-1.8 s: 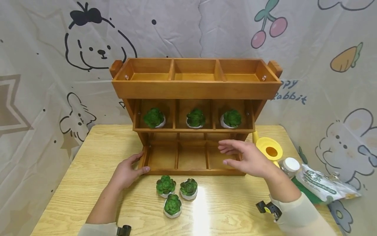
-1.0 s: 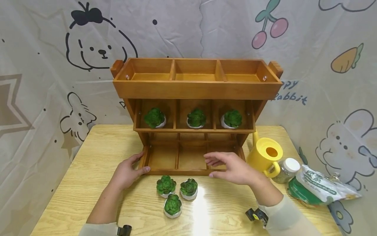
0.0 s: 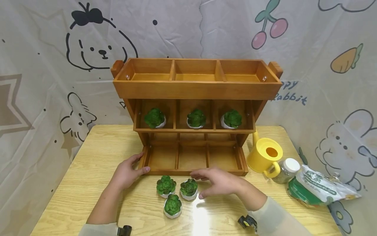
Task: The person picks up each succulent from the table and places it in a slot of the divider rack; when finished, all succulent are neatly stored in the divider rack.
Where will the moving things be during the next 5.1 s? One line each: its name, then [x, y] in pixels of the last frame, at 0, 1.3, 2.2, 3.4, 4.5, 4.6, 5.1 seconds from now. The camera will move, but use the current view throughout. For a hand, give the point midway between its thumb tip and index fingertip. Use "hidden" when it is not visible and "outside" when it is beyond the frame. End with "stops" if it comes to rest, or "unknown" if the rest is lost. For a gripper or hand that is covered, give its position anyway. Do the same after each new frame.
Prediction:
green succulent in white pot: [189, 189] [189, 189] [198, 186] [214, 173] [224, 159] stops
right hand: [193, 182] [186, 187] [195, 184] [211, 174] [220, 158] stops

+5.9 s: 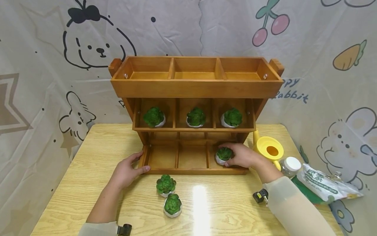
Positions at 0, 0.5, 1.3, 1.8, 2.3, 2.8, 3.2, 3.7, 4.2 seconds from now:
right hand: [220, 155] [221, 151] [214, 154] [206, 163] [199, 171] [192, 181] [186, 189] [182, 198] [176, 202]

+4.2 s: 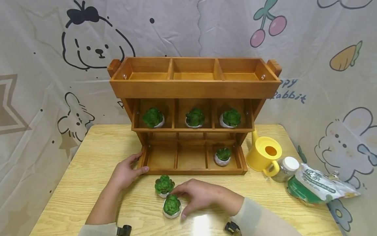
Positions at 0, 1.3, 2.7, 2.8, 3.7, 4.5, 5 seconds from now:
green succulent in white pot: [172, 206] [175, 206] [186, 180] [187, 178] [191, 163] [191, 156] [190, 157]
right hand: [176, 203] [176, 203] [187, 179] [188, 177] [191, 162] [191, 155] [191, 155]

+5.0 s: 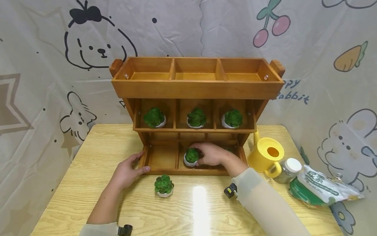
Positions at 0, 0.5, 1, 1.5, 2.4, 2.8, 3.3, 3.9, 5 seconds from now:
right hand: [192, 156] [192, 155] [192, 153] [192, 151] [183, 159] [180, 166] [176, 174] [170, 181] [162, 186]

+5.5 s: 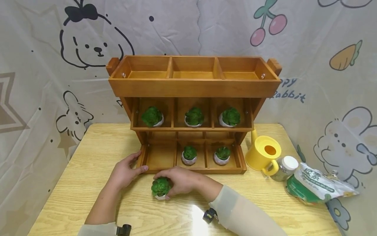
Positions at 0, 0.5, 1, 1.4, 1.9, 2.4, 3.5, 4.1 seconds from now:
green succulent in white pot: [161, 187] [159, 184] [158, 178] [159, 170] [159, 161] [159, 157] stops
right hand: [160, 187] [159, 182] [158, 175] [157, 169] [158, 159] [158, 155] [159, 154] [165, 151]

